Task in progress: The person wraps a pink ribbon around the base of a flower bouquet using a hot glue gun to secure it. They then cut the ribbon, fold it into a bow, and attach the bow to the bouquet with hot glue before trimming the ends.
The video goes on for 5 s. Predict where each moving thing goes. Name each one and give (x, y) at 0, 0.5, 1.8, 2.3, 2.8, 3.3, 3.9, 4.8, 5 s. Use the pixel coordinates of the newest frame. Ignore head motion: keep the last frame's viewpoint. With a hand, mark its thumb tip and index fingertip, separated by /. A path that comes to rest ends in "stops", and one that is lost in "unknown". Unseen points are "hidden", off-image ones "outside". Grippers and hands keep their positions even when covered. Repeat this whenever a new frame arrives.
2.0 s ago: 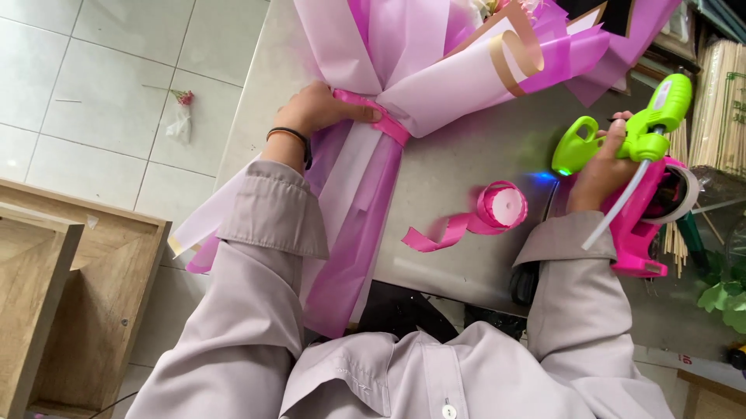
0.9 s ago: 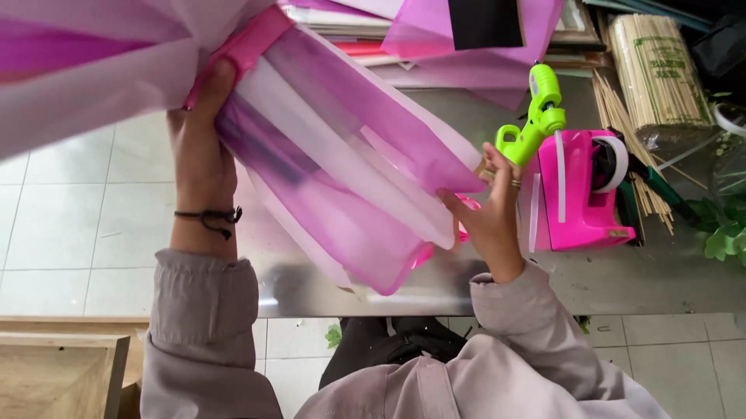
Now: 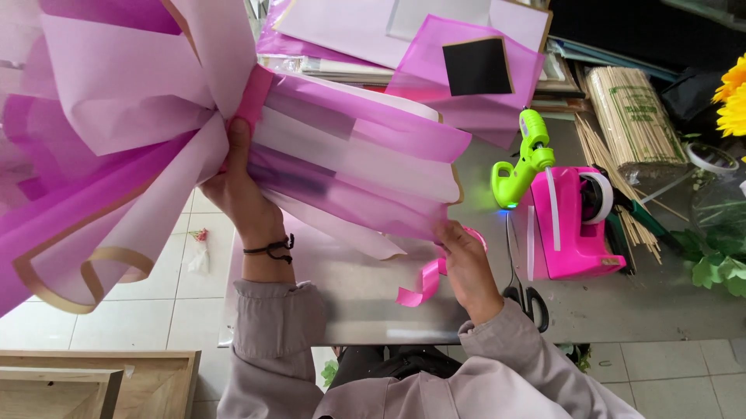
flower bouquet wrapped in pink and purple paper: (210, 128) (207, 126) outside (273, 56) (336, 151) stops
pink satin ribbon: (431, 274) (431, 274) (449, 257) (449, 257) (473, 231) (495, 207) (402, 215) (494, 211) (505, 234)
white ribbon spool: (473, 239) (473, 239) (447, 238) (457, 234) (504, 282) stops
left hand: (240, 115)/(210, 120) (248, 119)/(229, 128) outside (260, 101)/(259, 72) (335, 175)/(321, 165) (326, 172)/(290, 163) (400, 196)/(411, 200) (435, 210)/(423, 189) (496, 220)/(516, 203)
right hand: (435, 231)/(430, 231) (395, 260)/(403, 256) (461, 233)/(457, 235) (420, 291)/(417, 283) (461, 248)/(476, 247) (484, 216)/(483, 219) (450, 273)/(443, 210) (535, 255)/(519, 242) (520, 255)/(510, 241)

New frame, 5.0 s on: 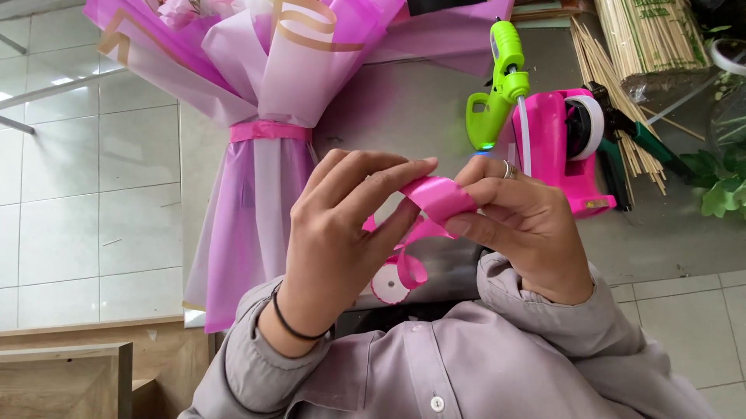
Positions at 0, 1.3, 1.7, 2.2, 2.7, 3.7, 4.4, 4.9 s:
pink satin ribbon: (434, 200) (405, 212) (407, 151) (353, 171) (390, 142) (344, 163) (417, 161) (335, 177)
left hand: (413, 187)/(429, 164) (325, 142)/(334, 118) (401, 175)/(397, 158) (358, 161)/(347, 147) (382, 172)/(367, 167) (355, 168)/(336, 138) (364, 200)/(359, 137) (261, 144)/(266, 138)
right hand: (456, 225)/(445, 207) (473, 292)/(461, 290) (405, 170)/(407, 154) (408, 189)/(399, 192) (386, 172)/(390, 173) (377, 218)/(364, 196) (424, 176)/(426, 178) (424, 224)/(419, 233)

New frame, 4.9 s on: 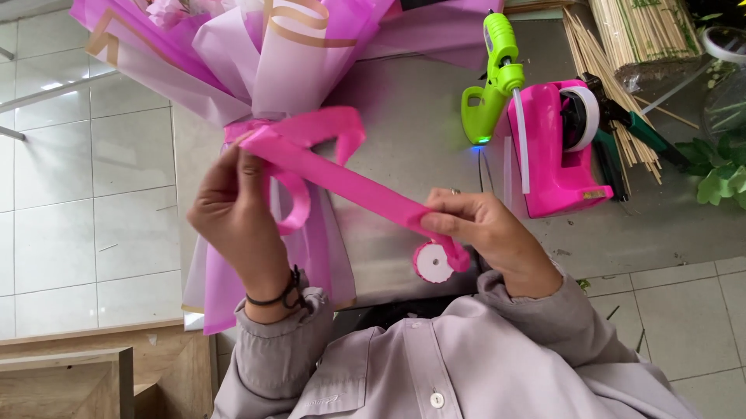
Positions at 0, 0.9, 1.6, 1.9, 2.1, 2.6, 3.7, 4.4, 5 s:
pink satin ribbon: (332, 175) (379, 156) (393, 151) (457, 95) (560, 57) (532, 100) (412, 164) (406, 154) (373, 222)
left hand: (255, 143)/(261, 137) (374, 175)/(369, 190) (378, 179)/(373, 172) (411, 207)/(397, 154) (371, 217)/(399, 227) (429, 183)/(495, 236) (409, 189)/(397, 207) (400, 183)/(393, 176) (332, 234)/(335, 238)
right hand: (423, 219)/(419, 228) (390, 181)/(386, 184) (391, 178)/(391, 172) (465, 110)/(467, 91) (684, 13)/outside (515, 126)/(525, 111) (422, 174)/(424, 166) (419, 172)/(419, 161) (409, 139)/(378, 136)

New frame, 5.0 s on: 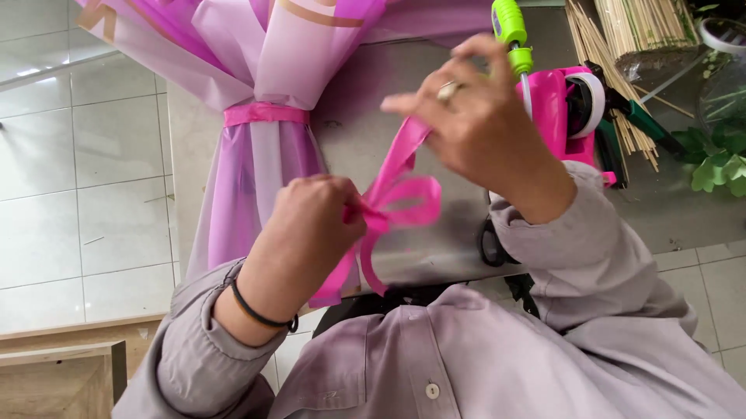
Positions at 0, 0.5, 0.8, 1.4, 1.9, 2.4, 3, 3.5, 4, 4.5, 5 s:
pink satin ribbon: (385, 204) (336, 112) (377, 133) (391, 171) (419, 166) (418, 149) (421, 113) (411, 108) (429, 78) (415, 81) (400, 106)
left hand: (341, 217)/(345, 222) (295, 111)/(297, 113) (332, 127)/(334, 133) (372, 172)/(366, 167) (399, 177)/(400, 176) (416, 182)/(409, 180) (391, 141)/(398, 119) (398, 140)/(391, 133) (407, 86)/(403, 78) (387, 82)/(386, 76) (364, 81)/(348, 108)
right hand: (423, 117)/(392, 114) (413, 249)/(391, 190) (416, 176)/(438, 128) (404, 197)/(399, 185) (416, 185)/(416, 175) (418, 166)/(421, 165) (412, 138)/(411, 137) (399, 149)/(401, 139) (406, 121)/(410, 106) (407, 122)/(409, 112) (476, 94)/(477, 73)

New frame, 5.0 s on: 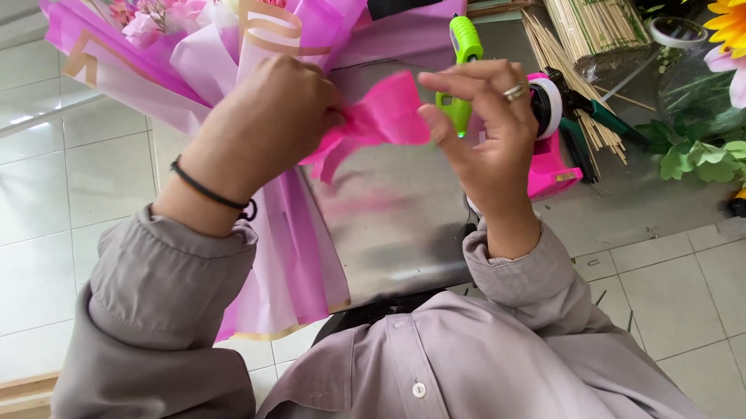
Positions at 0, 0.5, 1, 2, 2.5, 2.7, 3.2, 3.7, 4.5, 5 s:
pink satin ribbon: (364, 122) (372, 172) (375, 136) (338, 196) (383, 199) (403, 198) (416, 205) (396, 204) (393, 229) (402, 223)
left hand: (327, 102)/(315, 128) (344, 133)/(356, 158) (345, 181)/(339, 182) (371, 214)/(367, 215) (407, 213)/(395, 210) (428, 220)/(417, 215) (447, 213)/(438, 219) (429, 210)/(414, 201) (409, 212)/(403, 181) (403, 207)/(406, 207)
right hand: (422, 106)/(421, 88) (372, 155)/(388, 151) (392, 152)/(405, 148) (383, 204)/(380, 202) (428, 202)/(430, 201) (450, 200)/(454, 200) (451, 199)/(454, 204) (427, 217)/(431, 209) (408, 196)/(415, 196) (411, 197)/(411, 191)

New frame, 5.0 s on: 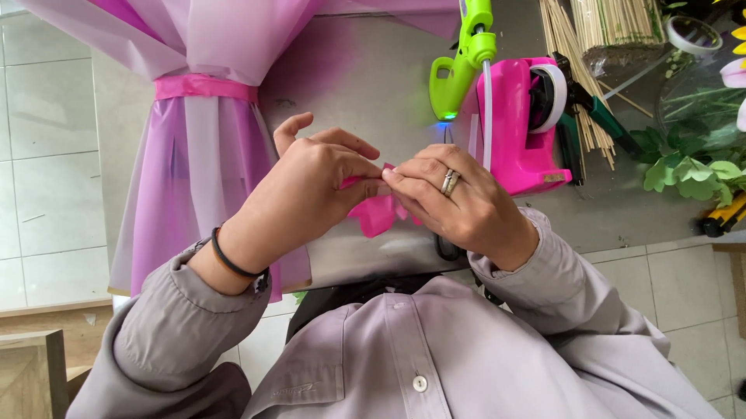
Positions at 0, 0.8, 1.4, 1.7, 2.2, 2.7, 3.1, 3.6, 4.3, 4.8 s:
pink satin ribbon: (378, 207) (355, 143) (321, 113) (415, 205) (321, 114) (401, 142) (415, 182) (360, 136) (410, 180) (410, 172)
left hand: (381, 188)/(384, 188) (337, 145)/(339, 154) (298, 130)/(307, 136) (399, 218)/(399, 219) (320, 138)/(330, 160) (370, 172)/(370, 202) (390, 209)/(421, 203) (344, 163)/(357, 142) (389, 202)/(412, 206) (392, 188)/(412, 189)
right hand: (391, 179)/(392, 173) (393, 184)/(393, 188) (386, 204)/(382, 202) (416, 134)/(408, 122) (458, 208)/(440, 208) (408, 210)/(362, 163) (429, 198)/(444, 194) (438, 264)/(409, 262) (413, 189)/(428, 169) (410, 180)/(436, 189)

